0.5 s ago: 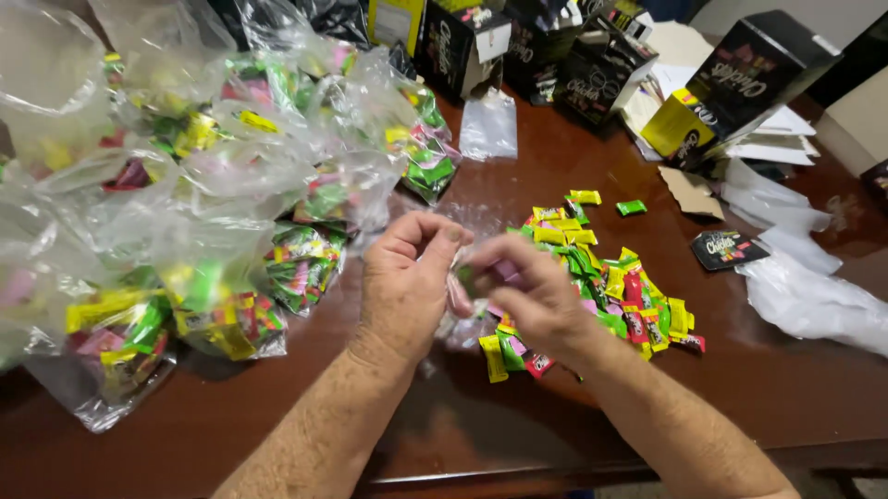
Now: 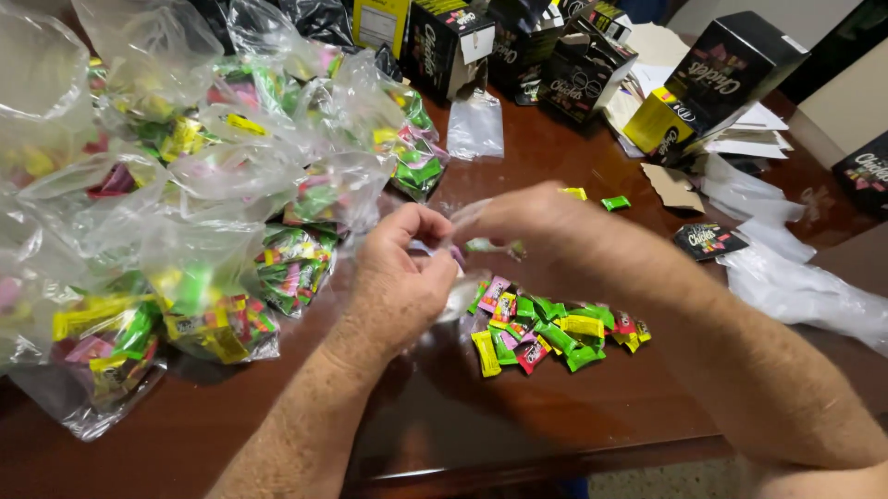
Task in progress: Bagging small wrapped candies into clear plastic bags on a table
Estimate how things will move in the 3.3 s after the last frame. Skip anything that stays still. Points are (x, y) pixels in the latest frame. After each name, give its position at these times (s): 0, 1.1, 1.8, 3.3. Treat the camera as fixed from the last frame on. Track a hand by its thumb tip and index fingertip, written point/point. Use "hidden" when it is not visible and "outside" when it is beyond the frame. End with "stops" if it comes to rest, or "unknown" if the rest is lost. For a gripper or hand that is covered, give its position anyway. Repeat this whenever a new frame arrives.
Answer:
small clear plastic bag: (458, 284) (474, 291) (470, 291) (429, 269)
bunch of red and yellow wrapped candies: hidden (579, 222) (604, 220) (454, 250)
left hand: (447, 255)/(452, 238) (458, 243)/(458, 262) (455, 239)/(455, 260) (423, 219)/(429, 230)
right hand: (477, 252)/(460, 238) (578, 207)/(567, 201) (576, 217)/(581, 221) (475, 263)/(435, 243)

